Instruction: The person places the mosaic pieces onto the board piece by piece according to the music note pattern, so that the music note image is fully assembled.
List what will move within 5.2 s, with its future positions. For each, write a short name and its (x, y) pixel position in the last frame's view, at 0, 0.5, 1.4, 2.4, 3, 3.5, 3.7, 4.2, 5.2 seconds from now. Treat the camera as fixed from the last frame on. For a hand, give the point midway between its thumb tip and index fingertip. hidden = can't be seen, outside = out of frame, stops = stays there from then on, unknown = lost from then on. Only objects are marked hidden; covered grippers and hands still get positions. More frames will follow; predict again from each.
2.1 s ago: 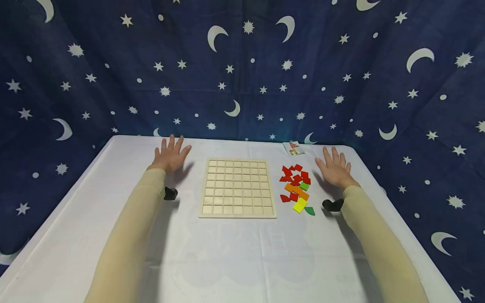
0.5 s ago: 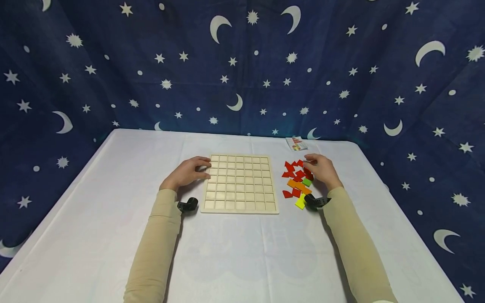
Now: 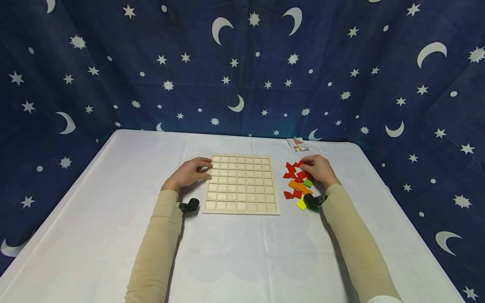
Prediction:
red square tile: (301, 163) (301, 163) (301, 156) (245, 157) (240, 159) stops
right hand: (305, 164) (303, 164) (302, 157) (244, 158) (240, 160) (240, 160) (242, 158) (275, 156) (285, 164)

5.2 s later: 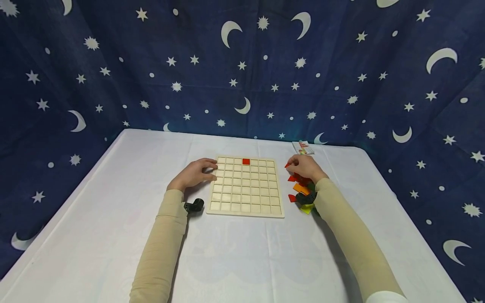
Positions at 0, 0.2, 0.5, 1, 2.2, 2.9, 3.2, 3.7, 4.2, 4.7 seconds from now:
red triangle tile: (289, 165) (290, 164) (288, 164) (283, 160) (255, 160) stops
right hand: (290, 167) (289, 167) (287, 166) (283, 162) (254, 162) (255, 162) (255, 162) (275, 161) (301, 167) (301, 171)

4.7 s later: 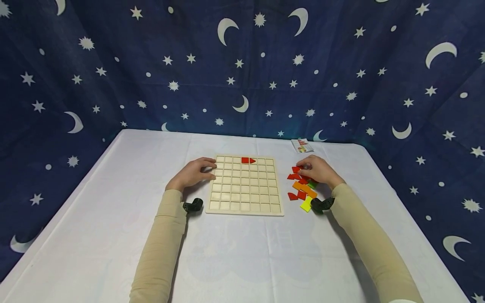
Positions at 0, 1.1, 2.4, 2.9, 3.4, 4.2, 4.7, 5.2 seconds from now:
red square tile: (296, 169) (284, 162) (265, 159) (246, 164) stops
right hand: (300, 169) (285, 163) (264, 160) (245, 166) (246, 167) (250, 165) (286, 163) (319, 172)

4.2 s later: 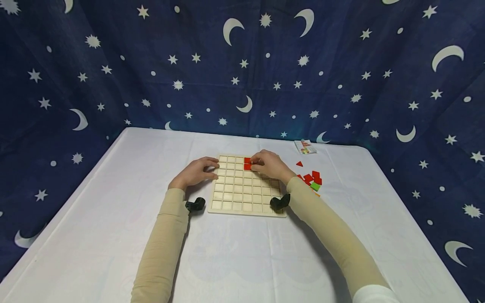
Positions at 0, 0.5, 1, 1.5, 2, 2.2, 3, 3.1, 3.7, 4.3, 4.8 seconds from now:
red square tile: (316, 174) (316, 174) (316, 174) (311, 172) (309, 170) (311, 171) (311, 168) (311, 168) (302, 159) (272, 163) (257, 166)
right hand: (253, 165) (289, 164) (322, 173) (316, 173) (312, 171) (313, 171) (313, 169) (313, 170) (303, 160) (273, 163) (258, 167)

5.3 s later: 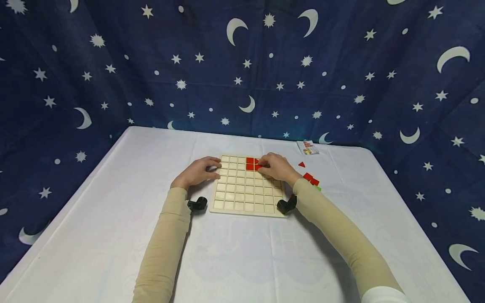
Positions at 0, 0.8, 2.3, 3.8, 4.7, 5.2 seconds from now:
red triangle tile: (302, 164) hidden (299, 163) (269, 165) (266, 167) (266, 168)
right hand: (261, 168) (293, 156) (298, 165) (268, 167) (269, 166) (303, 170)

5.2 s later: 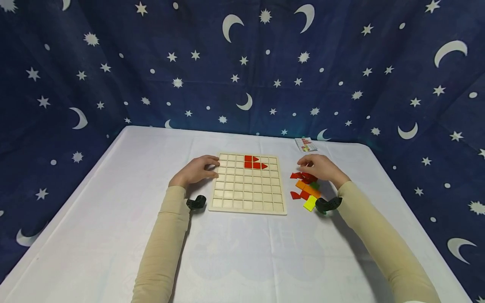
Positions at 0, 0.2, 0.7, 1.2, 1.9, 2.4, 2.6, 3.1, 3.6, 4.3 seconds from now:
red square tile: (305, 174) (305, 174) (305, 171) (305, 167) (300, 163) (271, 168) (260, 172) (249, 172) stops
right hand: (301, 167) (309, 171) (307, 173) (307, 168) (301, 165) (272, 168) (260, 172) (249, 173) (251, 170) (269, 159)

